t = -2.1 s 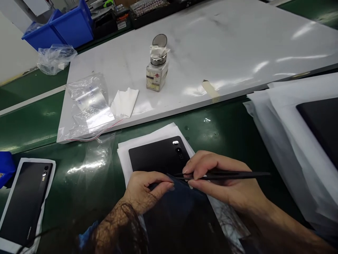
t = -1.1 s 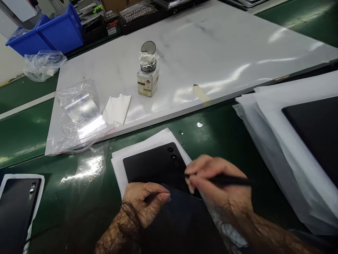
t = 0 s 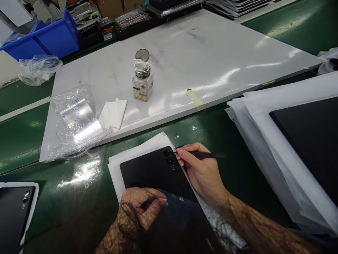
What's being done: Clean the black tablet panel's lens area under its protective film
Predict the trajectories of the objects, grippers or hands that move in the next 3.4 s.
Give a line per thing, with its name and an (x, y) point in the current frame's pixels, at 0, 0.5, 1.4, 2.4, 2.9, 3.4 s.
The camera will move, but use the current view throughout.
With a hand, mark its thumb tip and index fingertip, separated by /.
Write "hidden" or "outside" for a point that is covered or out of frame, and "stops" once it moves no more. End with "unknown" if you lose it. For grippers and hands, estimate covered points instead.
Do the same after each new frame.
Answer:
black tweezers: (200, 154) (228, 177) (209, 164) (214, 161) (196, 176) (197, 165)
left hand: (164, 198)/(171, 201) (162, 197)/(166, 198) stops
right hand: (174, 150)/(185, 154) (191, 179)/(203, 183) (183, 161)/(194, 166) (192, 152)/(189, 153) (181, 168)/(167, 166) (184, 155)/(167, 154)

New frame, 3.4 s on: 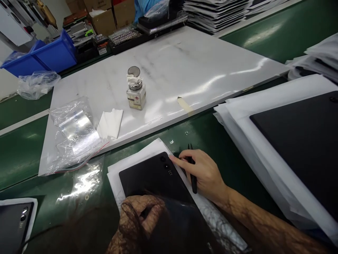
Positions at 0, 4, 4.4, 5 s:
black tweezers: (192, 169) (178, 133) (162, 159) (174, 168)
small crumpled white wipe: (134, 80) (157, 128) (148, 155) (154, 158)
right hand: (180, 160)/(164, 160) (156, 124)/(158, 129) (152, 152)/(150, 158) (160, 156)/(156, 163)

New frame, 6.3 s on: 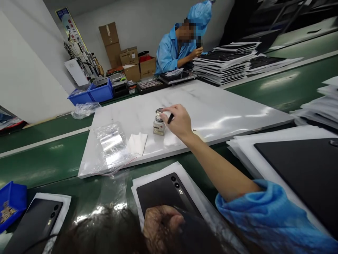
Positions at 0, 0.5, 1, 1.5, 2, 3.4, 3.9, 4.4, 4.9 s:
black tweezers: (171, 117) (210, 193) (213, 197) (201, 177) (198, 179) (214, 194) (214, 189) (202, 185) (204, 186)
right hand: (161, 112)/(161, 112) (194, 199)/(199, 200) (192, 203)/(203, 208) (183, 174)/(193, 180) (180, 175)/(188, 180) (195, 201)/(202, 206) (196, 191)/(205, 196) (182, 181)/(191, 186) (185, 181)/(191, 186)

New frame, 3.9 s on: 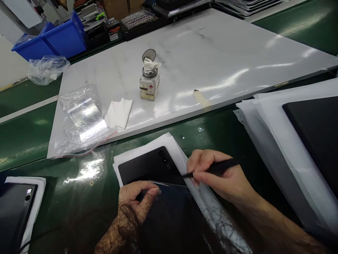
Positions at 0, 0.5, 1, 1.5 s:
black tweezers: (212, 168) (196, 159) (198, 159) (189, 172)
right hand: (188, 170)/(197, 174) (171, 156)/(181, 160) (174, 155)/(181, 159) (178, 162)/(162, 162)

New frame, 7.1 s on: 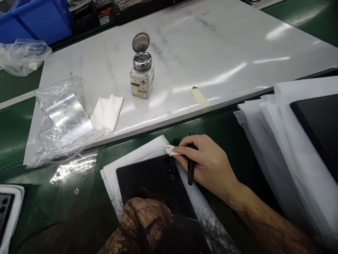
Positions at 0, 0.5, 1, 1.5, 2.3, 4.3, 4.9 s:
black tweezers: (191, 159) (188, 154) (147, 66) (230, 194) (236, 202) (219, 223) (206, 213)
clear protective film: hidden (174, 241) (159, 225) (159, 241) (161, 241) (162, 242) (160, 238)
small crumpled white wipe: (171, 150) (167, 140) (135, 57) (140, 58) stops
right hand: (172, 151)/(168, 154) (171, 139)/(167, 142) (135, 55)/(134, 56) (193, 205)/(201, 193) (197, 214)/(217, 209) (192, 206)/(176, 189) (165, 204)/(177, 216)

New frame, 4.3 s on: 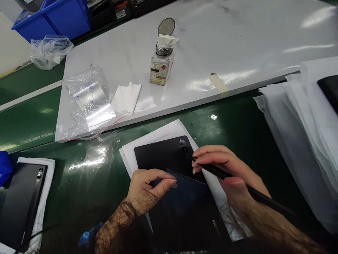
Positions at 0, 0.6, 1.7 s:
black tweezers: (240, 185) (228, 174) (230, 155)
right hand: (214, 171)/(195, 164) (186, 171)/(199, 179) (196, 147)/(208, 153)

